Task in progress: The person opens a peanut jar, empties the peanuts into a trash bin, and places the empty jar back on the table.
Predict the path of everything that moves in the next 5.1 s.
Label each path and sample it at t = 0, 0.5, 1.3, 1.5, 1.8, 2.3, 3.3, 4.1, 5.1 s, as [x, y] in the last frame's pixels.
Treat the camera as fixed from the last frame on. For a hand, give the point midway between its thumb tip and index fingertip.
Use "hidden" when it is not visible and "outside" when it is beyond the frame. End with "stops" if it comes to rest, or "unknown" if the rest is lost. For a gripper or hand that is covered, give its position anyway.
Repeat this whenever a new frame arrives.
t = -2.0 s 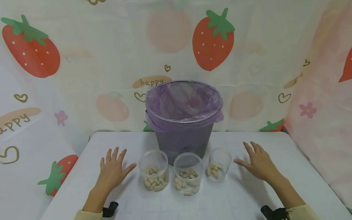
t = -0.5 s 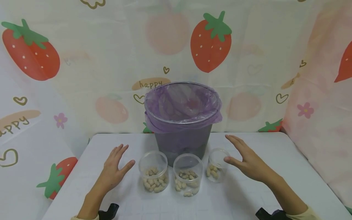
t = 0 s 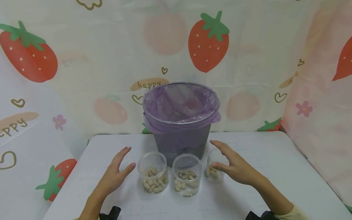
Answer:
large clear plastic peanut jar: [153, 174] [153, 174] [153, 174] [153, 174] [153, 174] [153, 174] [151, 173] [149, 173] [144, 165]
clear round plastic lid: [152, 164] [152, 164] [152, 164] [152, 164] [152, 164] [152, 164] [150, 166] [147, 164] [142, 156]
left hand: [134, 152] [138, 154] [142, 159] [143, 159] [144, 160] [144, 162] [146, 164] [143, 163] [139, 156]
right hand: [206, 149] [195, 152] [172, 156] [168, 155] [163, 156] [155, 162] [154, 166] [152, 164] [147, 157]

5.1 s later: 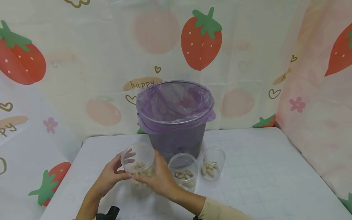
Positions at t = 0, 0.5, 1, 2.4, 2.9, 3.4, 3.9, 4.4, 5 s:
large clear plastic peanut jar: [140, 166] [141, 158] [146, 155] [175, 156] [182, 156] [184, 156] stops
clear round plastic lid: [137, 157] [139, 149] [144, 146] [175, 145] [182, 145] stops
left hand: [134, 157] [135, 151] [138, 149] [167, 150] [174, 151] [176, 151] stops
right hand: [142, 158] [143, 152] [149, 150] [178, 149] [185, 150] [187, 150] [187, 150] [187, 150] [189, 143]

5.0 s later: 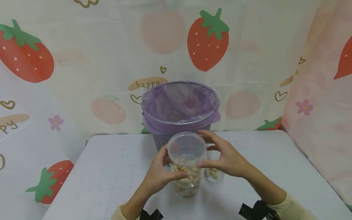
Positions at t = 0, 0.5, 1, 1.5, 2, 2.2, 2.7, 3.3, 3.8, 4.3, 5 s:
large clear plastic peanut jar: [187, 159] [188, 160] [189, 160] [190, 163] [190, 162] [190, 161] [190, 167] [189, 161] [191, 164] [192, 167] [187, 162]
clear round plastic lid: [187, 148] [188, 148] [190, 148] [191, 152] [191, 151] [191, 149] [190, 155] [191, 149] [192, 153] [194, 147] [192, 146]
right hand: [194, 144] [185, 144] [180, 146] [180, 151] [178, 150] [179, 148] [185, 157] [178, 146] [181, 153] [188, 153] [186, 147]

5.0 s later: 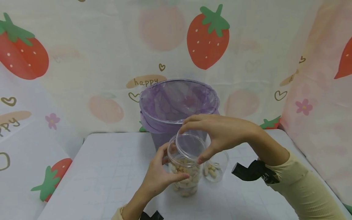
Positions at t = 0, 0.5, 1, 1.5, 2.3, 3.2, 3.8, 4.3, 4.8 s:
clear round plastic lid: [191, 145] [193, 146] [194, 144] [196, 138] [214, 112] [238, 103] [241, 114] [238, 125] [236, 129]
right hand: [185, 147] [187, 147] [187, 145] [189, 139] [203, 115] [226, 103] [230, 114] [228, 123] [226, 126]

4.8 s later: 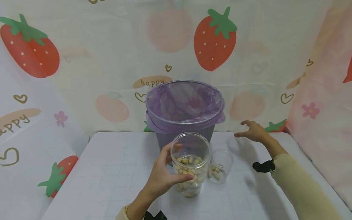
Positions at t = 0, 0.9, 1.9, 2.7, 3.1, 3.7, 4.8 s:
large clear plastic peanut jar: [190, 159] [191, 160] [192, 161] [197, 164] [195, 162] [194, 162] [191, 160]
clear round plastic lid: [240, 131] [239, 137] [239, 145] stops
left hand: [184, 154] [184, 154] [185, 156] [190, 158] [188, 156] [187, 155] [184, 154]
right hand: [231, 128] [231, 133] [229, 142] [229, 142] [229, 142] [228, 142] [232, 125]

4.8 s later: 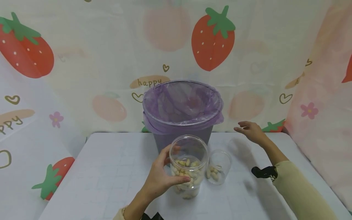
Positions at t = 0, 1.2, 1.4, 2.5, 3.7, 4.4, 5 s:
large clear plastic peanut jar: [189, 162] [188, 163] [187, 162] [186, 162] [148, 134] [123, 106] [121, 95]
left hand: [181, 156] [181, 156] [181, 156] [180, 156] [142, 129] [124, 105] [120, 90]
right hand: [230, 125] [223, 101] [220, 99] [214, 99] stops

